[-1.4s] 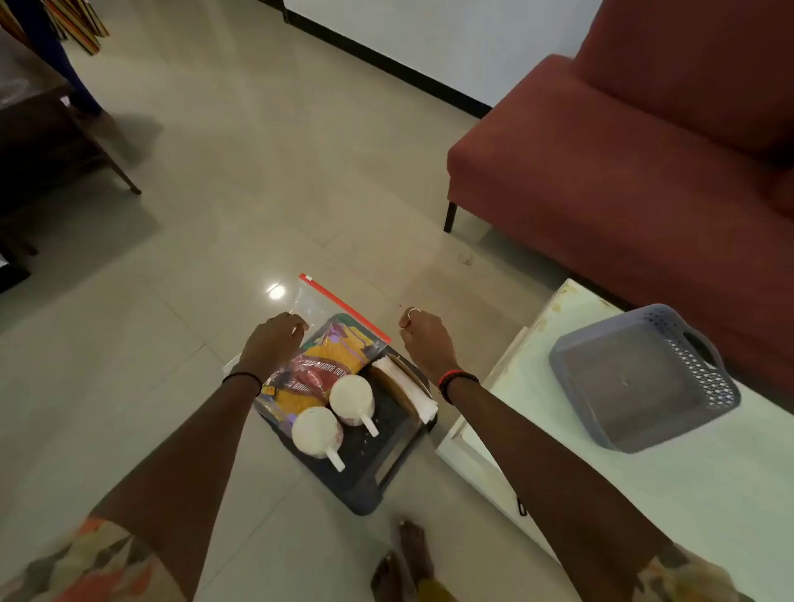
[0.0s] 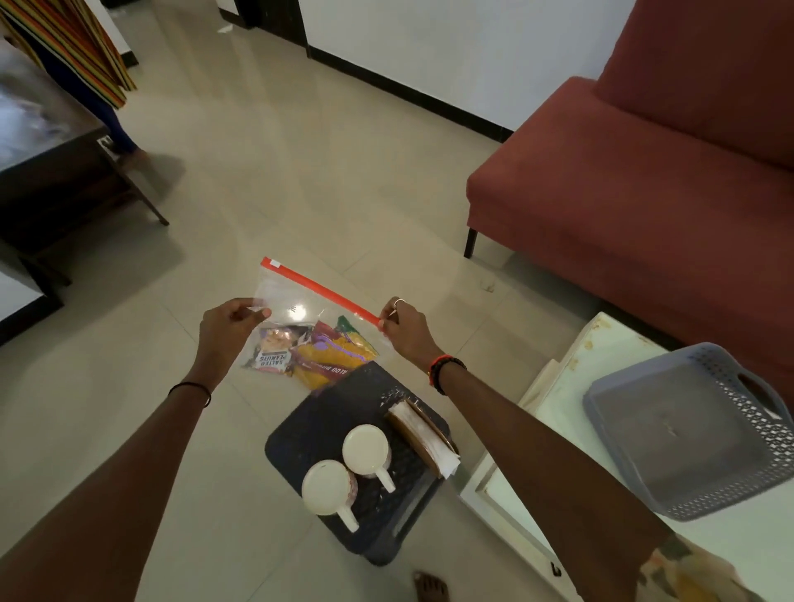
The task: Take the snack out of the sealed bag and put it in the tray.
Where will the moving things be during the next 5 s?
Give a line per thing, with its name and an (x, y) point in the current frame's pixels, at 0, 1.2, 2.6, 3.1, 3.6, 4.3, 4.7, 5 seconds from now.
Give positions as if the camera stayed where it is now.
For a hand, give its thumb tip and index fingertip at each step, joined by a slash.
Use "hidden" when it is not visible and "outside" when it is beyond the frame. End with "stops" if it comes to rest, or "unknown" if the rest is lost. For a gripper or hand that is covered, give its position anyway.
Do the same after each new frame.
clear zip bag with red seal: (313, 325) outside outside outside outside outside outside outside
green and yellow snack packet: (352, 334) outside outside outside outside outside outside outside
red and yellow aloo bhujia packet: (329, 360) outside outside outside outside outside outside outside
salted peanuts packet: (275, 351) outside hidden hidden hidden hidden hidden hidden
left hand: (266, 312)/(260, 305) outside/(755, 393) outside outside outside outside outside outside
right hand: (387, 325)/(383, 324) outside outside outside outside outside outside outside

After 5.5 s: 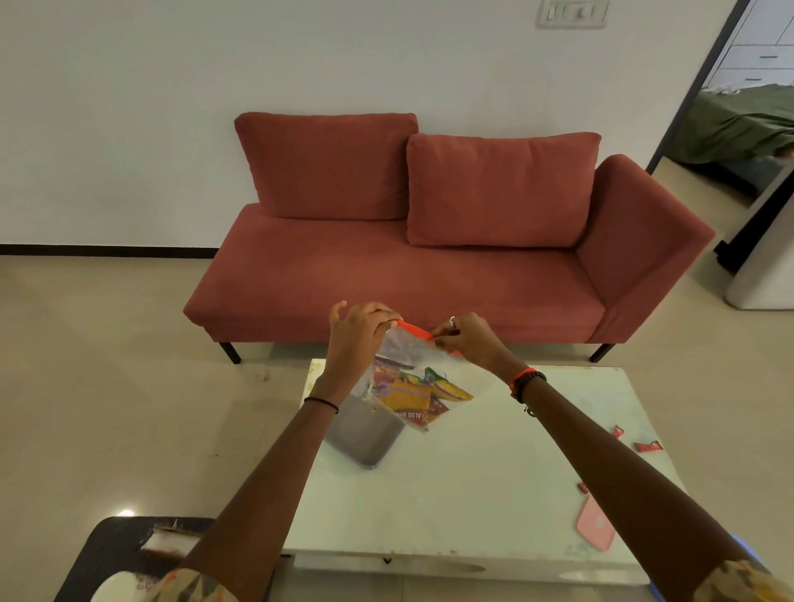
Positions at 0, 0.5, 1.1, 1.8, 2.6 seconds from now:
clear zip bag with red seal: (416, 375) (427, 402) (408, 407) (398, 435) (324, 412)
green and yellow snack packet: (444, 386) (428, 423) (405, 424) (365, 412) (324, 400)
left hand: (390, 320)/(394, 307) (412, 366)/(414, 376) (374, 382)/(379, 391) (362, 410)/(363, 410) (289, 388)/(293, 392)
right hand: (439, 343)/(433, 340) (418, 377)/(427, 379) (434, 396)/(439, 398) (386, 449)/(392, 449) (325, 393)/(334, 381)

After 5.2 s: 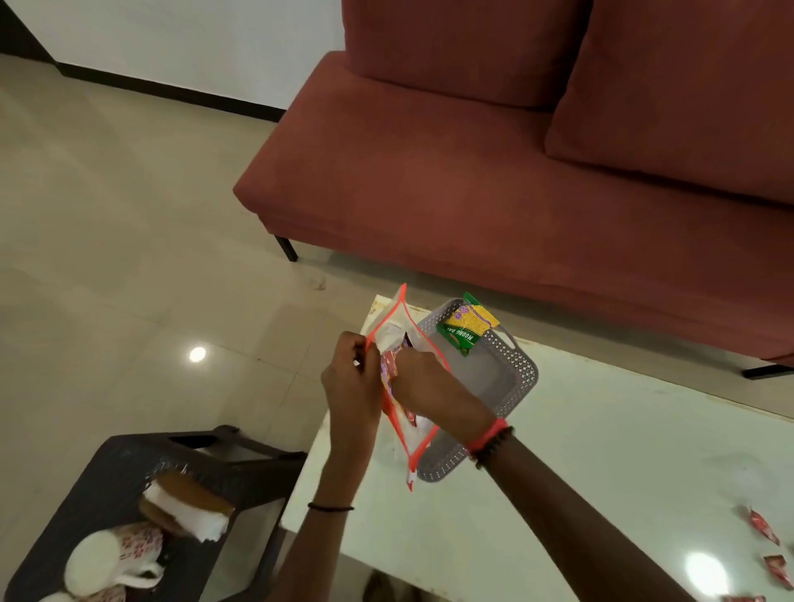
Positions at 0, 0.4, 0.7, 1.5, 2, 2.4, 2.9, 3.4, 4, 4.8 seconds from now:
clear zip bag with red seal: (407, 379) (435, 399) (418, 393) (363, 349) (356, 335) (359, 330) (365, 343) (399, 368) (435, 407) (368, 384)
red and yellow aloo bhujia packet: hidden hidden hidden (502, 307) (500, 360) stops
salted peanuts packet: hidden hidden hidden (359, 342) (364, 332) (366, 327) (362, 337) (385, 350) (377, 357) (367, 366)
red and yellow aloo bhujia packet: hidden hidden hidden (375, 368) (376, 356) (380, 350) (379, 362) hidden hidden (377, 411)
left hand: (369, 346)/(372, 354) (403, 365)/(399, 364) (379, 359)/(377, 361) (324, 311)/(325, 319) (318, 297)/(319, 304) (321, 293)/(324, 299) (328, 308)/(330, 315) (364, 335)/(364, 343) (397, 362)/(390, 362) (328, 341)/(329, 352)
right hand: (401, 377)/(399, 387) (410, 391)/(415, 389) (396, 384)/(397, 392) (526, 301)/(518, 286) (511, 346)/(508, 343) (521, 345)/(517, 334) (490, 288)/(489, 291) (393, 366)/(391, 380) (412, 369)/(414, 365) (392, 354)/(387, 359)

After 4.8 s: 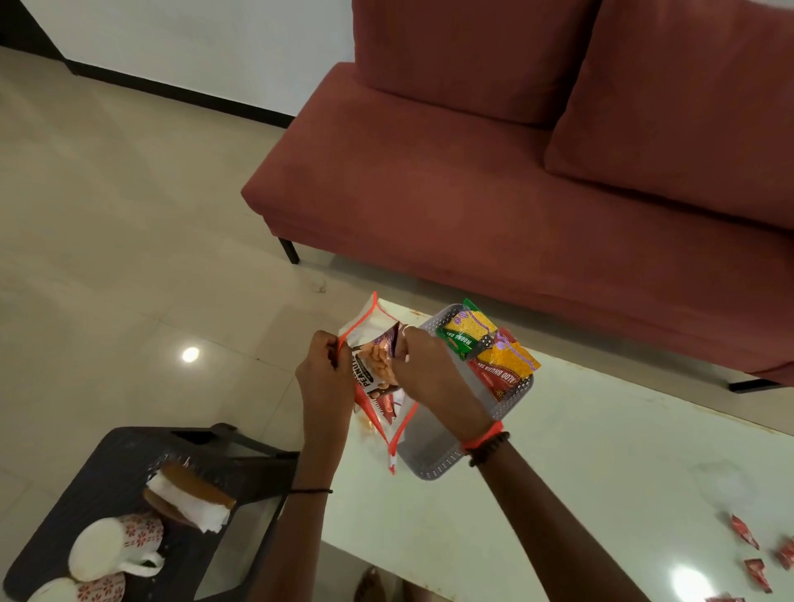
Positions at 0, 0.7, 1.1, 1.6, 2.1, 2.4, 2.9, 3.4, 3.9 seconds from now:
clear zip bag with red seal: (376, 379) (337, 342) (332, 334) (326, 331) (329, 329) (371, 344) (451, 392) (454, 426) (426, 397)
salted peanuts packet: (377, 361) (459, 313) (455, 342) (454, 339) stops
red and yellow aloo bhujia packet: (385, 405) (350, 358) (346, 349) (342, 345) (341, 343) (374, 354) (388, 367) (400, 378) (413, 389)
left hand: (340, 338)/(340, 348) (300, 309)/(302, 316) (294, 303)/(295, 309) (288, 298)/(289, 305) (294, 292)/(292, 299) (333, 307)/(335, 316) (411, 352)/(409, 359) (425, 385)/(415, 381) (398, 357)/(394, 362)
right hand: (400, 352)/(395, 356) (480, 315)/(484, 298) (476, 339)/(464, 329) (477, 329)/(471, 318) (462, 279)/(459, 276) (402, 303)/(392, 309) (425, 384)/(422, 386) (423, 411)/(429, 404) (419, 370)/(419, 362)

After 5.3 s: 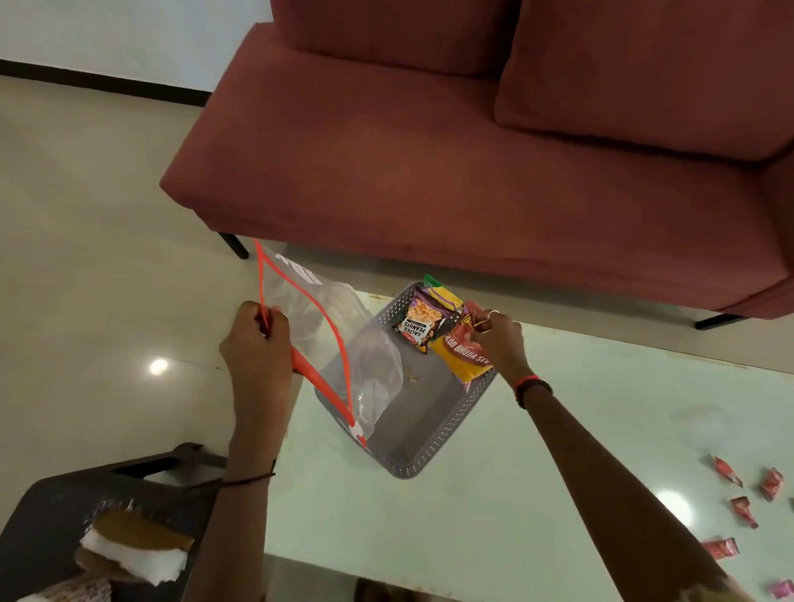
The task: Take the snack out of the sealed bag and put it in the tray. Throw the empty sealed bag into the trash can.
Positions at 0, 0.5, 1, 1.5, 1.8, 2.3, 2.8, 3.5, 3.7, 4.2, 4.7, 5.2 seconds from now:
clear zip bag with red seal: (330, 345) (308, 340) (322, 343) (331, 353) (348, 355) (404, 381) (485, 563) outside outside outside outside outside
red and yellow aloo bhujia packet: (464, 348) (459, 354) (456, 355) stops
left hand: (270, 309)/(275, 329) (257, 302)/(260, 316) (263, 305)/(264, 318) (275, 316)/(277, 330) (296, 319)/(300, 334) (311, 341)/(316, 348) (425, 567)/(418, 498) outside outside outside outside outside
right hand: (470, 334)/(476, 328) (464, 340)/(468, 335) (466, 338)/(469, 330) (471, 335)/(471, 326) (394, 448)/(413, 369) (450, 429)/(434, 389) (584, 600)/(573, 580) outside outside outside outside outside

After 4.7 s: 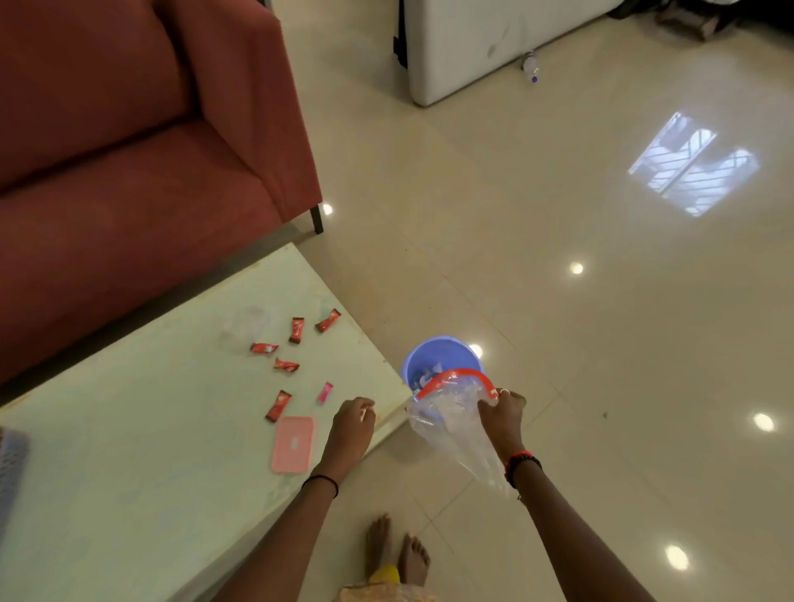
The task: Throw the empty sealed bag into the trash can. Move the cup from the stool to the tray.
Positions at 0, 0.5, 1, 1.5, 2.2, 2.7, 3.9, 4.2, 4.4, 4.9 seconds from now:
clear zip bag with red seal: (457, 422) (449, 365) (435, 374) (433, 377) (442, 382) (442, 382) hidden hidden hidden hidden
left hand: (369, 408)/(375, 402) (412, 354)/(411, 346) (413, 349)/(412, 342) (410, 343)/(410, 334) (320, 396)/(305, 379) outside outside outside outside outside
right hand: (488, 408)/(481, 410) (454, 373)/(460, 359) (444, 376)/(443, 368) (446, 380)/(446, 354) (383, 397)/(369, 364) (124, 564)/(103, 527) outside outside outside outside

